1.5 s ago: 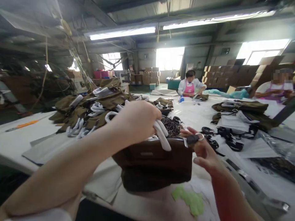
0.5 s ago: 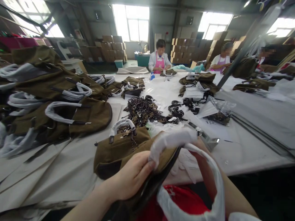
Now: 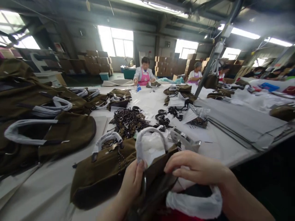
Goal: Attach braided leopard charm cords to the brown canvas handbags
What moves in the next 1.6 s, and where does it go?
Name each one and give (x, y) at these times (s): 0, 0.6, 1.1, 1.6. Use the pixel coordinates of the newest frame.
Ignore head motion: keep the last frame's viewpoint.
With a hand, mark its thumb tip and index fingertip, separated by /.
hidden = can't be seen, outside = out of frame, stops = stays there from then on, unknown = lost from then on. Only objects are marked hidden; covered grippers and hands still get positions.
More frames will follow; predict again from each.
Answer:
brown canvas handbag with wrapped handles: (156, 184) (148, 177) (144, 177) (140, 178)
left hand: (144, 160)/(146, 171) (122, 165)/(131, 170) unknown
right hand: (175, 176)/(167, 179) (139, 202)/(135, 201) unknown

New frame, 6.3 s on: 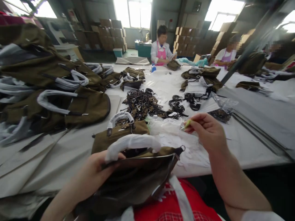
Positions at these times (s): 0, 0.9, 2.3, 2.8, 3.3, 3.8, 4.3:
brown canvas handbag with wrapped handles: (131, 181) (152, 166) (149, 149) (150, 180) (138, 180) (150, 172) (150, 176)
left hand: (120, 163)/(121, 160) (136, 152)/(136, 147) unknown
right hand: (187, 125)/(186, 122) (146, 154)/(145, 157) (140, 162)/(143, 166) (140, 161)/(136, 159) (149, 166)/(149, 166) (181, 137)/(179, 139) (212, 119)/(209, 120)

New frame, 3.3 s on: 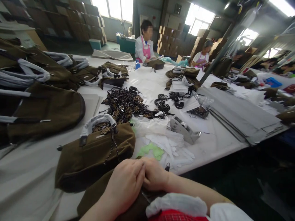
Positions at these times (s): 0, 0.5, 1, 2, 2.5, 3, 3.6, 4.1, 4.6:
brown canvas handbag with wrapped handles: (122, 196) (136, 184) (136, 189) (139, 187) (139, 184) (138, 188) (131, 191) (148, 179) (154, 169)
left hand: (143, 163)/(142, 173) (145, 160)/(141, 173) (141, 161)/(135, 174) (140, 163)/(137, 173) (139, 168)/(135, 180) (135, 165)/(136, 176) (124, 163)/(133, 172) (142, 162)/(141, 175) (149, 157)/(146, 168)
right hand: (136, 175)/(136, 175) (168, 137)/(166, 139) (197, 119)/(195, 120) (180, 148)/(180, 147) (175, 157)/(174, 154) (163, 146)/(162, 146) (154, 152)/(154, 151) (172, 123)/(173, 126) (167, 106)/(169, 109)

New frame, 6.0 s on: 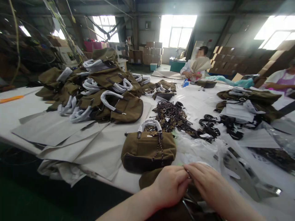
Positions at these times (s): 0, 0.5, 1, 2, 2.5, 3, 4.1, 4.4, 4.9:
brown canvas handbag with wrapped handles: (175, 196) (178, 201) (177, 201) (173, 195) (164, 179) (169, 186) hidden hidden hidden
brown canvas handbag with leopard charm: (149, 152) (149, 152) (149, 152) (149, 152) (148, 151) (150, 155) (156, 140) stops
small clear plastic wrapper: (215, 164) (190, 180) (186, 182) hidden hidden hidden hidden hidden hidden
left hand: (190, 181)/(190, 186) (181, 169)/(185, 180) (180, 170)/(184, 181) (173, 169)/(176, 173) (144, 137)/(140, 132) (135, 159)/(140, 158) (177, 123)/(175, 121) (179, 123)/(177, 120) (202, 132)/(199, 130)
right hand: (195, 175)/(183, 171) (195, 185)/(198, 195) (190, 183)/(195, 194) (176, 179)/(174, 187) (182, 177)/(178, 190) (180, 183)/(176, 195) unknown

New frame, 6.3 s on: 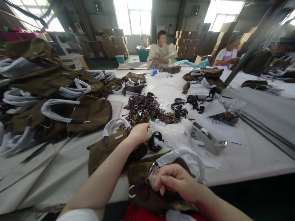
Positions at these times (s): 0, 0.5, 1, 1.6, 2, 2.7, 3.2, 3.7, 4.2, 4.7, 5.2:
brown canvas handbag with wrapped handles: (157, 184) (161, 181) (159, 185) (153, 190) (154, 190) (164, 172) (155, 194) (155, 191) (157, 198) stops
coiled black strap with clasps: (156, 142) (157, 143) (137, 150) (135, 158) (135, 158) (141, 147) (149, 145) (150, 153) (146, 152) (150, 166) hidden
left hand: (151, 131)/(149, 130) (156, 140)/(153, 138) (135, 147)/(136, 142) (132, 156)/(136, 149) (133, 155)/(137, 150) (124, 144)/(144, 139) (152, 161)/(158, 157) (150, 152)/(154, 152) (152, 171)/(160, 164) (152, 165)/(152, 164) (159, 168)/(159, 173)
right hand: (160, 178)/(157, 191) (163, 177)/(158, 189) (158, 163)/(155, 172) (156, 164)/(152, 170) (157, 166)/(151, 171) (157, 165)/(156, 165) (156, 163)/(158, 168) (157, 167)/(157, 146) (153, 169)/(153, 148) (167, 191)/(163, 174) (168, 169)/(163, 173)

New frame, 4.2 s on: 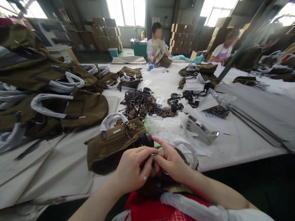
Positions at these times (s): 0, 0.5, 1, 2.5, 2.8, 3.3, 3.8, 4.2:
brown canvas handbag with wrapped handles: (157, 181) (156, 180) (157, 180) (158, 183) (158, 183) (157, 184) (154, 177) (159, 173)
coiled black strap with clasps: (146, 141) (150, 153) hidden (140, 153) (140, 153) (140, 153) hidden hidden
left hand: (151, 159)/(158, 153) (151, 153)/(151, 152) (157, 156)/(158, 160) (162, 165)/(170, 164) (162, 166)/(170, 161) (162, 163)/(168, 160) (148, 144)/(152, 140) (124, 152)/(139, 146)
right hand: (152, 157)/(151, 139) (166, 174)/(162, 160) (166, 155)/(161, 159) (163, 173)/(167, 177) (164, 173)/(167, 177) (162, 173)/(166, 176) (165, 171)/(163, 168) (171, 181)/(167, 179)

